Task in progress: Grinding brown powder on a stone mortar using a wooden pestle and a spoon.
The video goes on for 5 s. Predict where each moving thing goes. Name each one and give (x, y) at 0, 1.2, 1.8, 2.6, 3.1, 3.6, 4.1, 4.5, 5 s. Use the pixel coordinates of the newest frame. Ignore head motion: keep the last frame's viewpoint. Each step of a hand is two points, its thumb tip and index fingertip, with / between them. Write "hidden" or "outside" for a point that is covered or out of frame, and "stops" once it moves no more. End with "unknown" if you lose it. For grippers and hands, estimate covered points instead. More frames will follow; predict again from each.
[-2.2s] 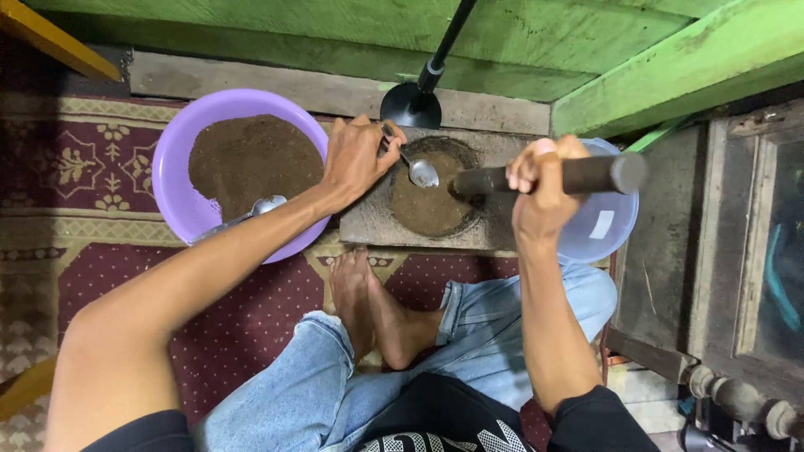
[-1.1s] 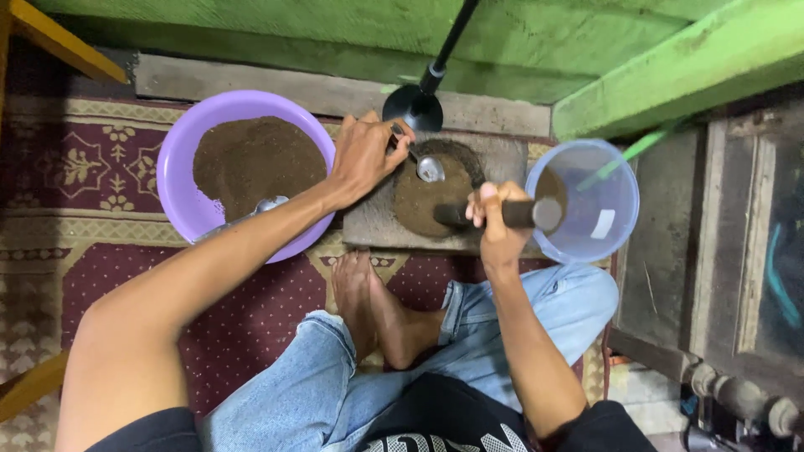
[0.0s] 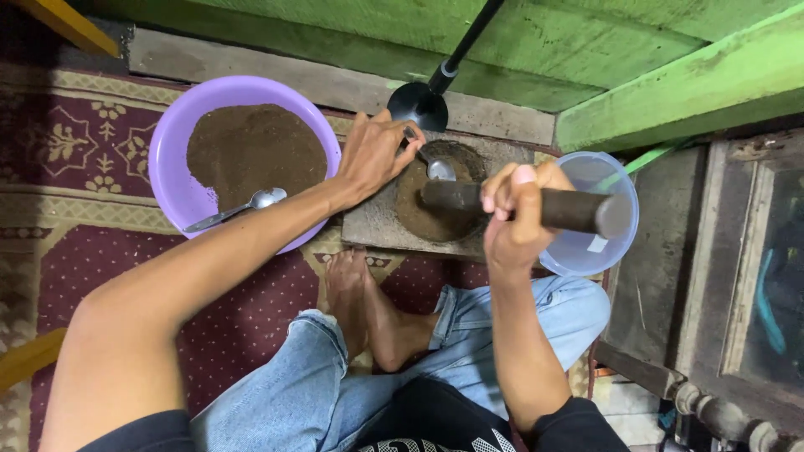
dark wooden pestle: (518, 203) (516, 210) (506, 181) (496, 161) (496, 151) (531, 143) (530, 157) (509, 167) (561, 185)
metal spoon: (427, 162) (416, 166) (402, 189) (405, 190) (414, 185) (418, 191) (414, 171) (407, 161) (413, 156)
left hand: (415, 142)/(414, 141) (400, 146)/(404, 149) (385, 173)/(382, 172) (385, 173)/(388, 171) (395, 170)/(399, 170) (407, 181)/(412, 177) (398, 152)/(403, 154) (389, 143)/(394, 147) (400, 137)/(406, 139)
right hand: (522, 168)/(516, 208) (518, 178)/(519, 211) (502, 147)/(500, 178) (489, 120)/(487, 153) (485, 116)/(482, 150) (523, 106)/(531, 130) (532, 116)/(524, 145) (509, 128)/(503, 163) (571, 144)/(558, 180)

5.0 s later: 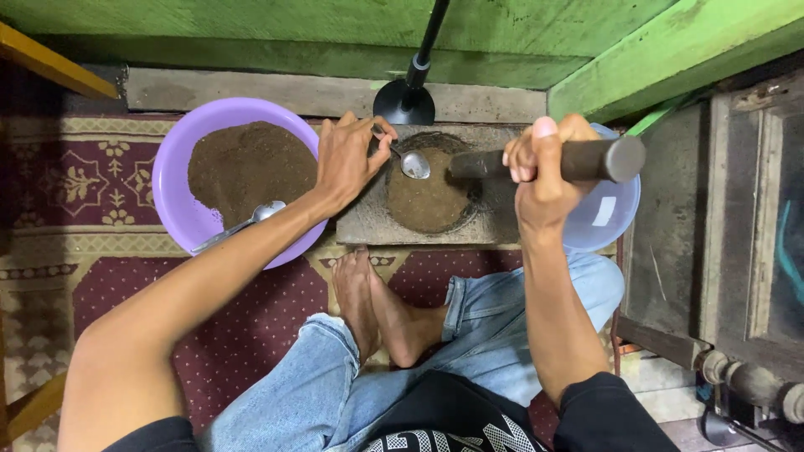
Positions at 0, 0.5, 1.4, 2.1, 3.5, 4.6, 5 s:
dark wooden pestle: (540, 163) (505, 170) (530, 190) (516, 202) (475, 216) (445, 212) (460, 208)
metal spoon: (400, 154) (408, 157) (415, 158) (418, 159) (407, 160) (406, 168) (400, 161)
left hand: (384, 137)/(390, 138) (392, 137)/(396, 141) (397, 142)/(400, 144) (404, 141)/(404, 141) (392, 139)/(395, 138) (394, 150)/(394, 150) (382, 145)/(387, 144)
right hand: (543, 121)/(536, 159) (503, 133)/(503, 168) (535, 154)/(531, 192) (521, 166)/(521, 201) (465, 187)/(469, 223) (431, 189)/(437, 222) (443, 176)/(452, 219)

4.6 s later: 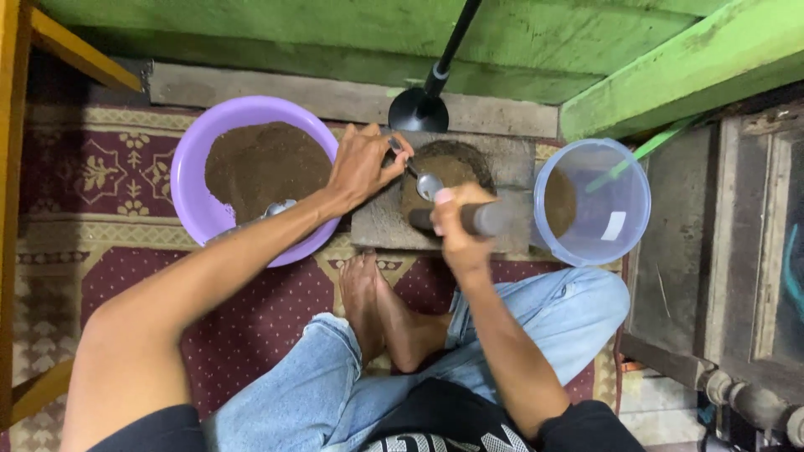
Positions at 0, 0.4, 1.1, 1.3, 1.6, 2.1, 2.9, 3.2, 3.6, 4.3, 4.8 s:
dark wooden pestle: (454, 218) (469, 215) (458, 197) (473, 195) (435, 183) (446, 195) (439, 178) (452, 173) (450, 164) (473, 179) (535, 198)
metal spoon: (416, 173) (410, 166) (416, 155) (413, 159) (403, 145) (410, 154) (406, 144) (410, 140) (407, 124) (413, 152) (417, 170)
left hand: (404, 155)/(405, 155) (394, 150)/(398, 149) (402, 141)/(404, 139) (401, 143)/(402, 143) (402, 143)/(404, 141) (404, 140)/(403, 141) (403, 140)/(403, 141) (397, 130)/(401, 130) (401, 118)/(403, 122) (391, 134)/(395, 138) (402, 150)/(405, 151)
right hand: (441, 194)/(445, 227) (454, 183)/(461, 225) (444, 169)/(447, 202) (453, 164)/(460, 207) (416, 154)/(422, 189) (426, 168)/(429, 203) (422, 147)/(421, 181) (435, 144)/(438, 180) (439, 131)/(434, 166) (464, 144)/(460, 178) (545, 161)/(537, 196)

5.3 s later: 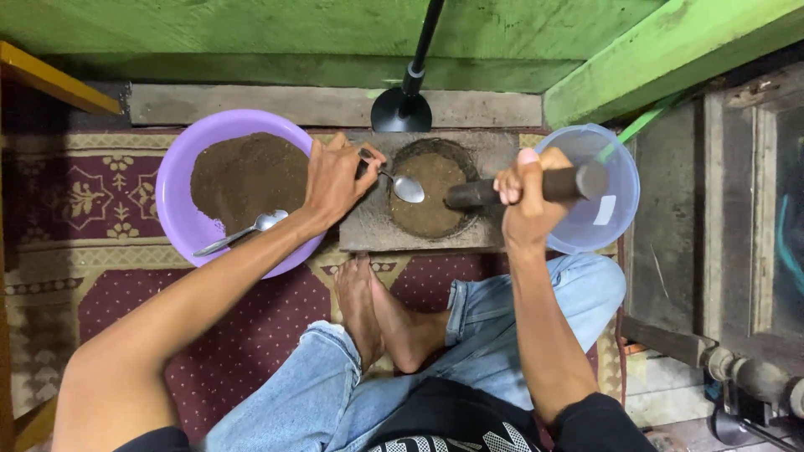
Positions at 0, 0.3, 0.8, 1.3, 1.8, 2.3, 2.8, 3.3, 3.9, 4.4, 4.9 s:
dark wooden pestle: (521, 188) (507, 191) (514, 178) (513, 150) (502, 144) (479, 135) (458, 133) (474, 143) (459, 130) (437, 143) (412, 147)
metal spoon: (391, 177) (407, 172) (407, 195) (400, 210) (400, 204) (400, 202) (395, 207) (385, 203) stops
left hand: (375, 163)/(377, 164) (387, 156)/(389, 156) (387, 183)/(390, 181) (384, 193)/(383, 192) (381, 193)/(384, 195) (375, 190)/(383, 186) (372, 202)/(378, 198) (364, 190)/(368, 191) (367, 202)/(370, 201) stops
right hand: (532, 150)/(528, 184) (500, 159)/(500, 194) (512, 144)/(506, 180) (513, 108)/(511, 148) (493, 103)/(493, 142) (467, 97)/(467, 135) (446, 97)/(447, 132) (460, 98)/(463, 143) (443, 87)/(449, 127) (419, 107)/(426, 143) (383, 122)/(396, 154)

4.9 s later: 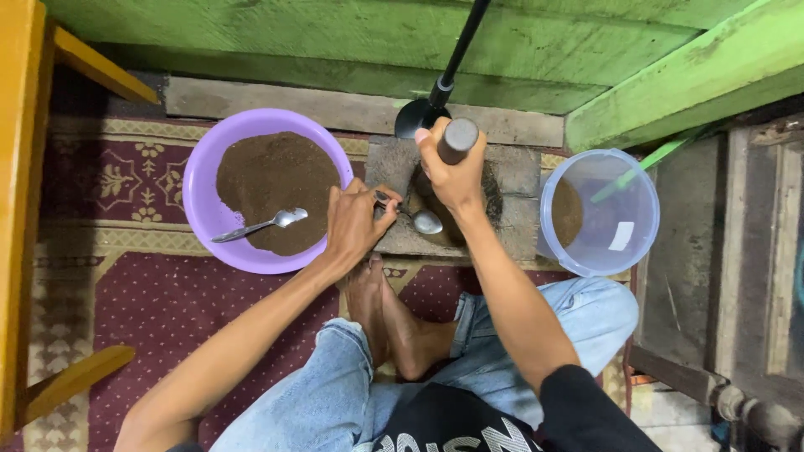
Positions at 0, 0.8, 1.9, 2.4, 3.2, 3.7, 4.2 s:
dark wooden pestle: (445, 157) (462, 145) (488, 143) (491, 143) (531, 162) (527, 181) (535, 201)
metal spoon: (410, 213) (409, 214) (408, 208) (404, 188) (415, 179) (416, 169) (422, 171)
left hand: (391, 206)/(394, 204) (390, 206)/(394, 202) (389, 196)/(393, 196) (380, 177)/(387, 177) (401, 165)/(406, 162) (397, 152)/(399, 154) (410, 152)/(414, 156)
right hand: (419, 131)/(429, 162) (447, 111)/(462, 113) (470, 99)/(474, 138) (487, 103)/(486, 131) (530, 125)/(526, 149) (526, 150)/(527, 177) (537, 172)/(533, 200)

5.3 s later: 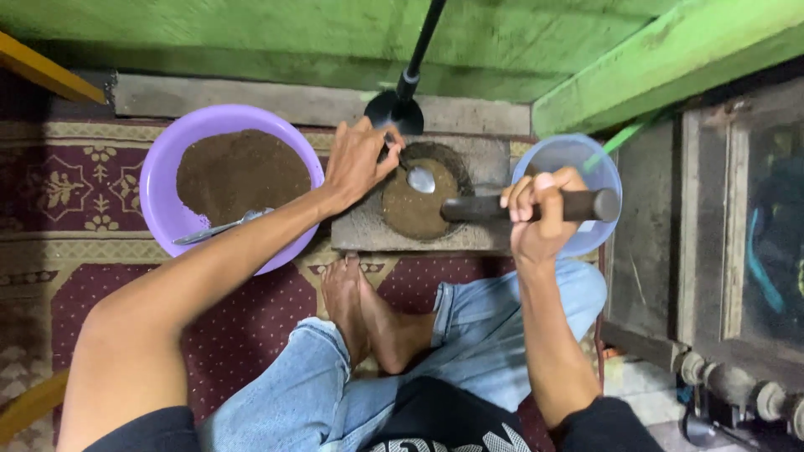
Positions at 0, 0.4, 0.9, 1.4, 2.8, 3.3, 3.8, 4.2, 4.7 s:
dark wooden pestle: (528, 207) (515, 215) (499, 223) (526, 229) (465, 225) (446, 213) (424, 206) (448, 188) (438, 178)
metal spoon: (407, 167) (417, 160) (407, 176) (402, 171) (397, 169) (402, 167) (393, 168) (402, 159) (399, 150)
right hand: (541, 174)/(539, 201) (519, 186)/(517, 213) (499, 200)/(494, 219) (535, 200)/(535, 227) (451, 198)/(459, 234) (432, 187)/(436, 223) (398, 186)/(408, 212) (435, 154)/(439, 187) (428, 143)/(424, 167)

